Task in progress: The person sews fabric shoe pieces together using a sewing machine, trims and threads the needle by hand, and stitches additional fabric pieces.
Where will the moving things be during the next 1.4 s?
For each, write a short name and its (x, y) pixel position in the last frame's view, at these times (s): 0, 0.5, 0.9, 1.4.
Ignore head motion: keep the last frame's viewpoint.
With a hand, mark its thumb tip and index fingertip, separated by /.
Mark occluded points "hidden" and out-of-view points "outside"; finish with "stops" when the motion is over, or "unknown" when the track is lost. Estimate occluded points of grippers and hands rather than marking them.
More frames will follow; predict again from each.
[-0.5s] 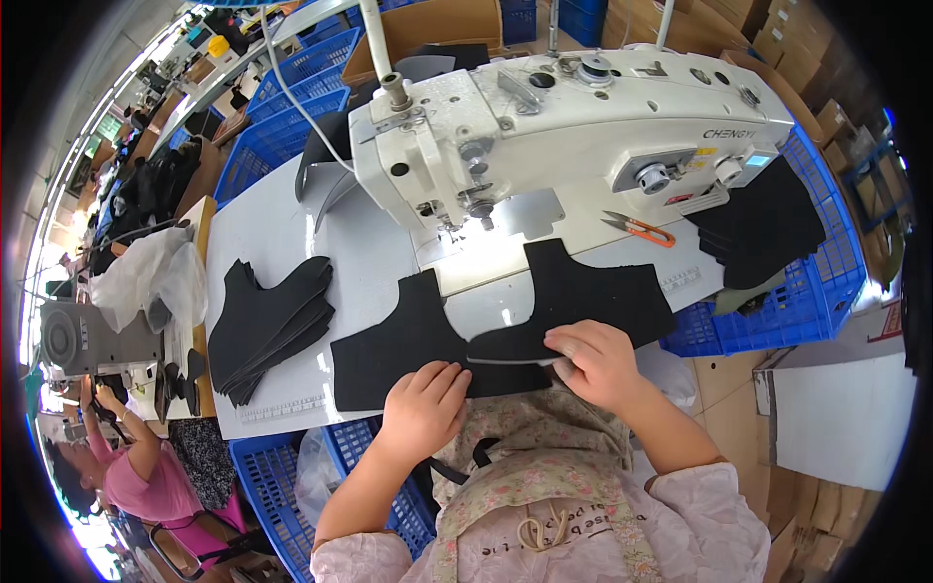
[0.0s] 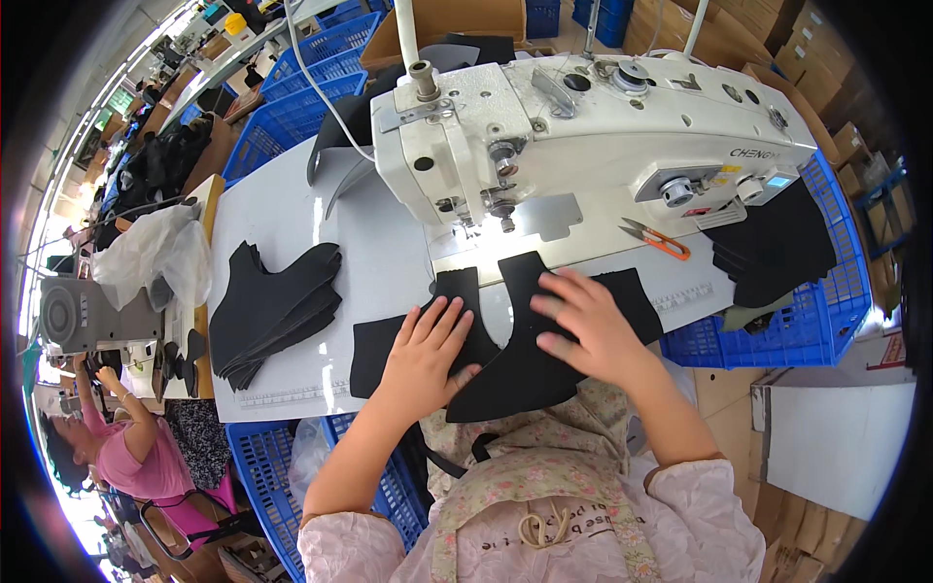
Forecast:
black fabric shoe piece: (430, 344) (430, 316) stops
black fabric shoe piece: (551, 334) (535, 324) (527, 322) (529, 315)
left hand: (469, 368)/(469, 314) (477, 304)/(475, 262) (478, 305)/(481, 262) (480, 295)/(481, 253)
right hand: (542, 343)/(543, 304) (519, 293)/(512, 259) (512, 289)/(506, 256) (511, 282)/(510, 254)

